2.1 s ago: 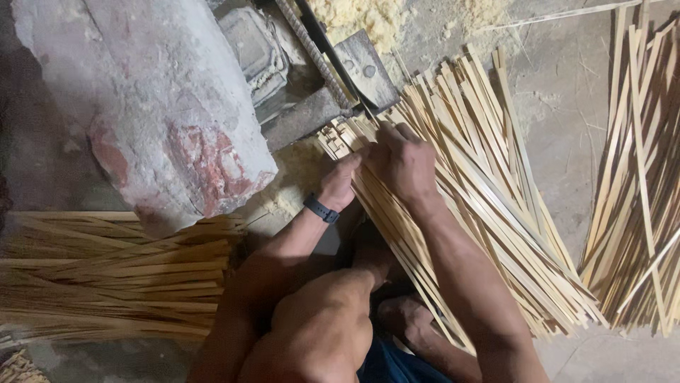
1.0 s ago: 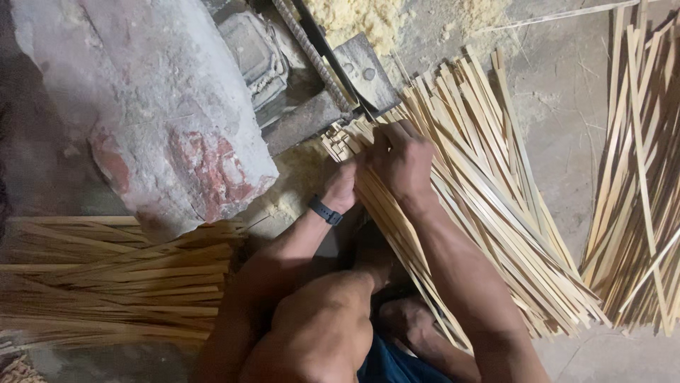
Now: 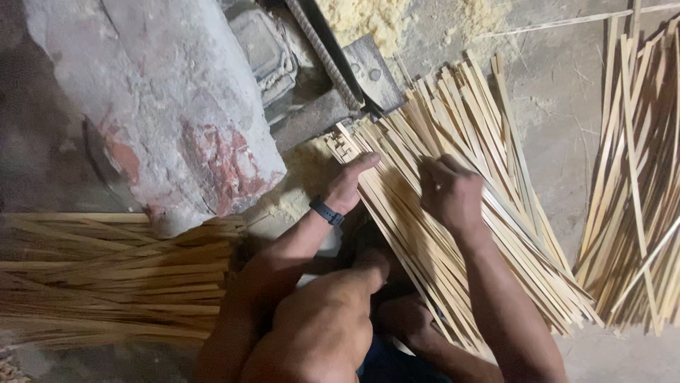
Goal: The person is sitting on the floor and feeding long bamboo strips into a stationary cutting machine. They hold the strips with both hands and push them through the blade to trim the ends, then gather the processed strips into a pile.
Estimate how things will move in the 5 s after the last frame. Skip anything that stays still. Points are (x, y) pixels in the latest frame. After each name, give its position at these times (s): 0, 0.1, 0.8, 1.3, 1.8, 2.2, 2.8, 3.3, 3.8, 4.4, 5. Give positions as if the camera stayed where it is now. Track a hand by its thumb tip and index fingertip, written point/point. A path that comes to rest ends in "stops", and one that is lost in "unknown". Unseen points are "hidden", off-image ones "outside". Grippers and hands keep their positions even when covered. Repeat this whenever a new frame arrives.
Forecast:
right hand: (422, 161)/(415, 156) (424, 176)/(423, 164) (390, 136)/(385, 127) (401, 199)/(402, 186) (402, 189)/(400, 180) (404, 158)/(402, 156) (403, 176)/(407, 166) (384, 142)/(390, 138) (412, 175)/(410, 168) (414, 177)/(421, 163) (382, 141)/(383, 135)

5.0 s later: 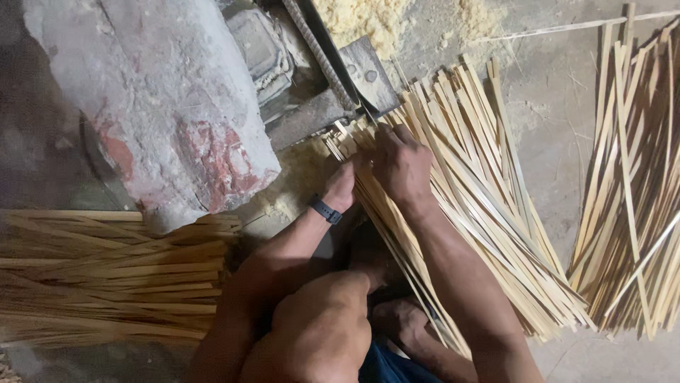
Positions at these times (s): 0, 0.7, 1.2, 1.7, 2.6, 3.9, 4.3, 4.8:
right hand: (379, 143)/(379, 136) (405, 188)/(405, 183) (405, 166)/(401, 160) (372, 136)/(377, 129) (386, 147)/(386, 151) (401, 162)/(400, 152) (408, 170)/(407, 158) (400, 155)/(397, 148)

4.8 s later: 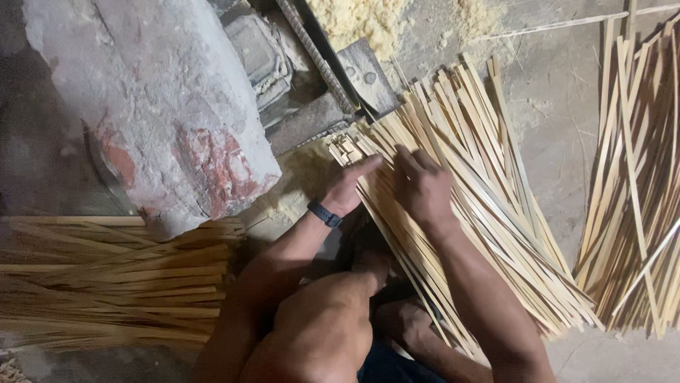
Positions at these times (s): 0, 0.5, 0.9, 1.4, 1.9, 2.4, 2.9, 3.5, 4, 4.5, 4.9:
right hand: (399, 157)/(396, 150) (415, 178)/(414, 162) (382, 144)/(385, 152) (400, 161)/(396, 165) (409, 177)/(408, 162) (383, 152)/(383, 149) (394, 159)/(390, 153) (404, 167)/(401, 161) (413, 179)/(408, 165) (379, 150)/(380, 140) (410, 178)/(408, 173)

